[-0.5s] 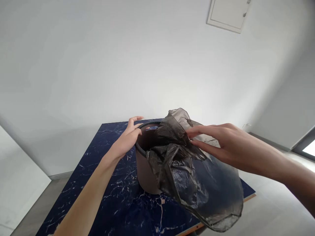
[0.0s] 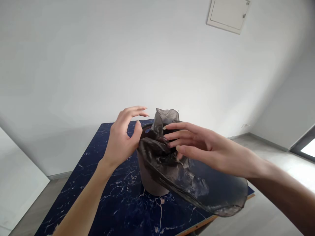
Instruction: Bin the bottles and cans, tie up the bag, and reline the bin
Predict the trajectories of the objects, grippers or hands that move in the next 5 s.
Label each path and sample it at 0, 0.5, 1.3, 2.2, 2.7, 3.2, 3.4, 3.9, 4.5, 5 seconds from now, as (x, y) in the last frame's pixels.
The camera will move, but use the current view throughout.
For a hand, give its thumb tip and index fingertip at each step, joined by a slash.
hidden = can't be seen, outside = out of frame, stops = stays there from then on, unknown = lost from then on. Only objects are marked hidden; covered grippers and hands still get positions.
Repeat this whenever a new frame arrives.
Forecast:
black translucent bin bag: (180, 165) (167, 162) (167, 153) (161, 154) (162, 154) (161, 152) (160, 153) (159, 153) (162, 154) (159, 149)
left hand: (142, 122)/(149, 117) (146, 135)/(160, 142) (144, 125)/(143, 124) (137, 125)/(140, 115) (142, 166)/(142, 120) (137, 170)/(149, 145) (130, 165)/(140, 140) (132, 116)/(132, 110) (137, 118)/(136, 115) (146, 123)/(147, 121)
right hand: (177, 148)/(164, 129) (175, 140)/(168, 132) (174, 116)/(164, 119) (189, 122)/(174, 123) (180, 168)/(188, 131) (177, 180)/(181, 144) (191, 172)/(187, 141) (182, 163)/(175, 149) (176, 163)/(178, 161) (166, 155)/(169, 154)

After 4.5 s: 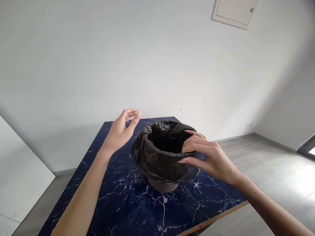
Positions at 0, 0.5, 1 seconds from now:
small grey plastic bin: (165, 169) (162, 163) (170, 167)
black translucent bin bag: (166, 152) (163, 147) (170, 150)
left hand: (141, 115)/(139, 112) (149, 120)/(150, 119) (146, 118)/(147, 117)
right hand: (180, 162)/(182, 159) (170, 153)/(173, 152) (179, 159)/(178, 157)

